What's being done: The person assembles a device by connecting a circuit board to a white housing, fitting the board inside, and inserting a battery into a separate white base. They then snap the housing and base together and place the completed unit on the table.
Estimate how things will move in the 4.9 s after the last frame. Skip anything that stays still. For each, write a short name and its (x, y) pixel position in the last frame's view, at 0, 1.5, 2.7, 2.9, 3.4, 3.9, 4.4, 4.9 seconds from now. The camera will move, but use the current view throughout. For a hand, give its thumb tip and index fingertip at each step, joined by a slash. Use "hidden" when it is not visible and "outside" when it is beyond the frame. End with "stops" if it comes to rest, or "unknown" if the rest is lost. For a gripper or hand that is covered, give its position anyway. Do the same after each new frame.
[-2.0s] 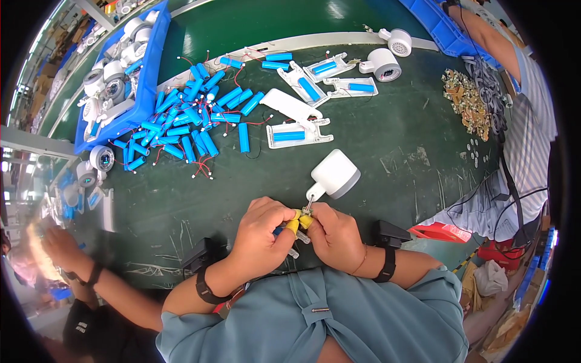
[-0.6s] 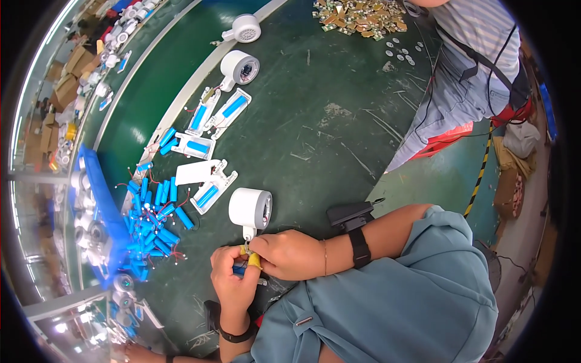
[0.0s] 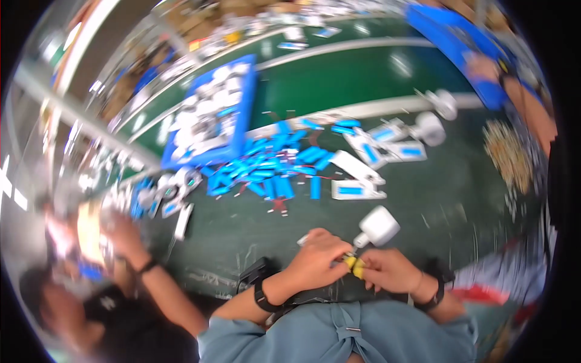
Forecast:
white round fan housing with wired circuit board: (379, 227) (151, 224) stops
white round fan housing with wired circuit board: (429, 129) (434, 123) (368, 226) (366, 226) (367, 225) (370, 223) stops
white base with blue battery: (307, 241) (168, 228) stops
white base with blue battery: (356, 191) (356, 191) (333, 259) (334, 262) (329, 264) (328, 268) stops
left hand: (345, 263)/(349, 253) (301, 247)/(308, 237) (316, 247)/(320, 229) (323, 248)/(326, 229) (317, 254)/(326, 245) (335, 265)/(341, 248) (338, 264)/(343, 253) (335, 266)/(344, 247)
right hand: (360, 273)/(359, 273) (408, 127)/(406, 129) (361, 265)/(352, 265) (361, 266)/(351, 264) (359, 268)/(349, 266) (358, 264)/(349, 266) (360, 265)/(349, 264) (357, 268)/(351, 265)

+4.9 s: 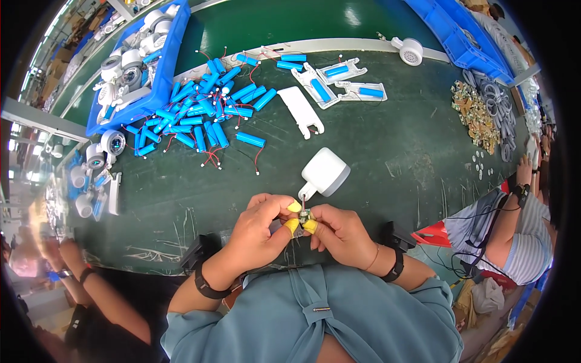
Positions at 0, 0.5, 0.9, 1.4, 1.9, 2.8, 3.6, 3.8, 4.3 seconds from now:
white round fan housing with wired circuit board: (325, 172) (328, 170) (329, 169) (333, 166) (338, 167) (342, 170) (327, 172) (343, 181) (343, 177)
white base with blue battery: (281, 230) (285, 228) (288, 230) (279, 217) (287, 217) (283, 218) (296, 235) stops
left hand: (286, 225)/(295, 202) (292, 222)/(293, 199) (296, 223)/(293, 196) (288, 215)/(291, 195) (295, 218)/(292, 201) (287, 215)/(285, 197) (304, 229)/(303, 211) (305, 233)/(307, 214) (302, 227)/(303, 208)
right hand: (312, 225)/(304, 221) (315, 223)/(315, 210) (316, 226)/(315, 208) (312, 222)/(312, 209) (304, 226)/(309, 218) (306, 229)/(307, 220) (325, 197)/(336, 148) (333, 207)/(354, 152) (335, 198)/(361, 154)

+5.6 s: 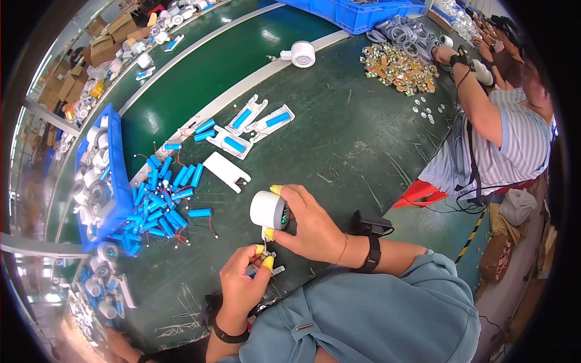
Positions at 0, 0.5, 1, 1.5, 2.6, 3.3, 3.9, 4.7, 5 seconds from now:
white round fan housing with wired circuit board: (270, 211) (270, 209) (252, 216) (188, 150) (149, 59) stops
white round fan housing with wired circuit board: (301, 54) (301, 54) (301, 54) (301, 54) (301, 54) (332, 79) (360, 106) (289, 172) (253, 188)
white base with blue battery: (259, 271) (261, 271) (233, 233) (164, 155) (139, 79) stops
white base with blue battery: hidden hidden hidden (197, 250) (197, 250) (197, 250) (210, 272) (218, 259) (233, 254)
left hand: (265, 263)/(261, 250) (270, 264)/(262, 247) (227, 222)/(226, 200) (146, 127)/(148, 116) (124, 231)/(123, 220) (196, 283)/(190, 272) (217, 284)/(203, 268) (237, 271)/(233, 261) (258, 266)/(254, 256)
right hand: (276, 231)/(278, 190) (274, 230)/(278, 188) (284, 222)/(281, 191) (297, 208)/(290, 188) (300, 153)/(292, 140) (303, 47)/(293, 36) (378, 121)/(373, 119) (298, 205)/(291, 204) (282, 226)/(274, 216)

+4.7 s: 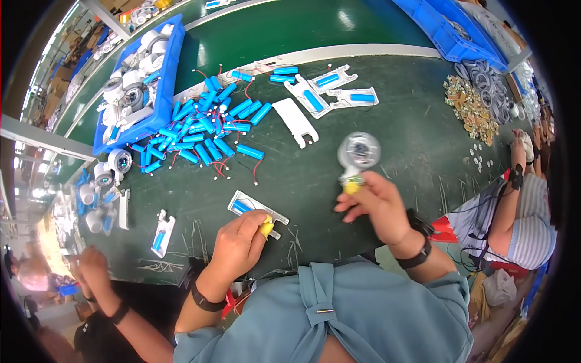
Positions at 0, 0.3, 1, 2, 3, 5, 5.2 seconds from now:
white round fan housing with wired circuit board: (359, 152) (317, 152) (319, 152) (310, 156) (308, 157) (315, 165) (327, 168)
white base with blue battery: (251, 210) (269, 210) (277, 202) (276, 194) stops
left hand: (262, 229)/(266, 217) (287, 231)/(289, 219) (292, 230)/(297, 218) (291, 220)/(297, 209) (294, 221)/(298, 212) (298, 226)/(296, 216) (304, 226)/(302, 213)
right hand: (355, 188)/(346, 183) (330, 200)/(326, 188) (344, 207)/(341, 195) (318, 212)/(310, 212) (315, 221)/(311, 217) (303, 182)/(296, 148) (318, 180)/(321, 146)

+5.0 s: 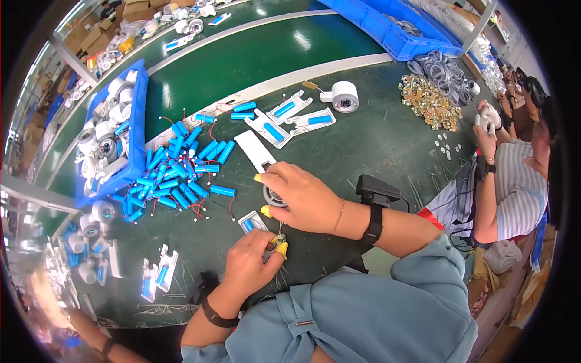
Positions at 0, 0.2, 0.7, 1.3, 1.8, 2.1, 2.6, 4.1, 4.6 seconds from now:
white round fan housing with wired circuit board: (275, 194) (289, 194) (275, 249) (98, 297) (95, 291) stops
white round fan housing with wired circuit board: (343, 96) (343, 96) (343, 96) (343, 96) (343, 96) (343, 96) (343, 94) (300, 207) (302, 203)
white base with blue battery: (253, 225) (252, 223) (274, 273) hidden hidden hidden hidden hidden hidden
white base with blue battery: (165, 270) (165, 270) (165, 270) (165, 270) (170, 260) (178, 271) (228, 265) (282, 262) (285, 260)
left hand: (278, 251)/(274, 241) (284, 249)/(279, 237) (267, 267)/(265, 257) (90, 288)/(87, 292) (162, 261)/(157, 248) (170, 267)/(168, 258) (220, 261)/(219, 253) (270, 259)/(271, 250) (273, 257)/(275, 248)
right hand: (275, 209)/(262, 179) (288, 204)/(285, 173) (318, 220)/(313, 194) (315, 226)/(307, 205) (318, 219)/(307, 200) (316, 117)/(318, 101) (346, 92)/(340, 90) (293, 255)/(289, 249) (292, 252)/(288, 243)

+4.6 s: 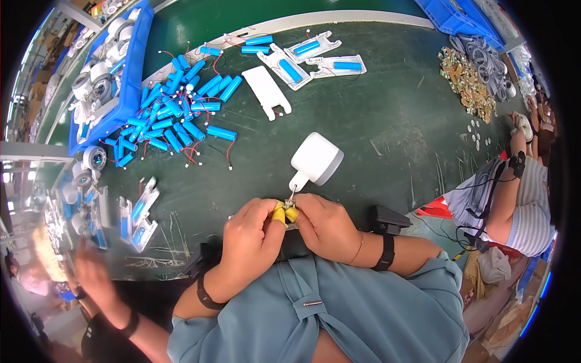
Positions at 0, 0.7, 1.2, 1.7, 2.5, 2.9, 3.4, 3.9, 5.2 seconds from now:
white round fan housing with wired circuit board: (316, 160) (314, 160) (302, 163) (302, 168) (286, 190) (162, 189) (270, 191) (291, 190) (296, 188)
white base with blue battery: (287, 225) (279, 222) (280, 224) (265, 229) (254, 248) (166, 246) (245, 222) (232, 195) (246, 191)
left hand: (273, 219)/(277, 208) (272, 218)/(276, 203) (277, 222)/(278, 206) (266, 222)/(266, 208) (261, 218)/(267, 212) (164, 217)/(177, 211) (244, 216)/(252, 203) (240, 214)/(236, 195) (242, 204)/(238, 182)
right hand: (296, 215)/(293, 204) (291, 219)/(295, 209) (284, 224)/(290, 212) (301, 226)/(301, 217) (323, 224)/(317, 219) (313, 219)/(302, 210) (273, 217)/(274, 165) (294, 209)/(298, 161) (302, 154)/(289, 190)

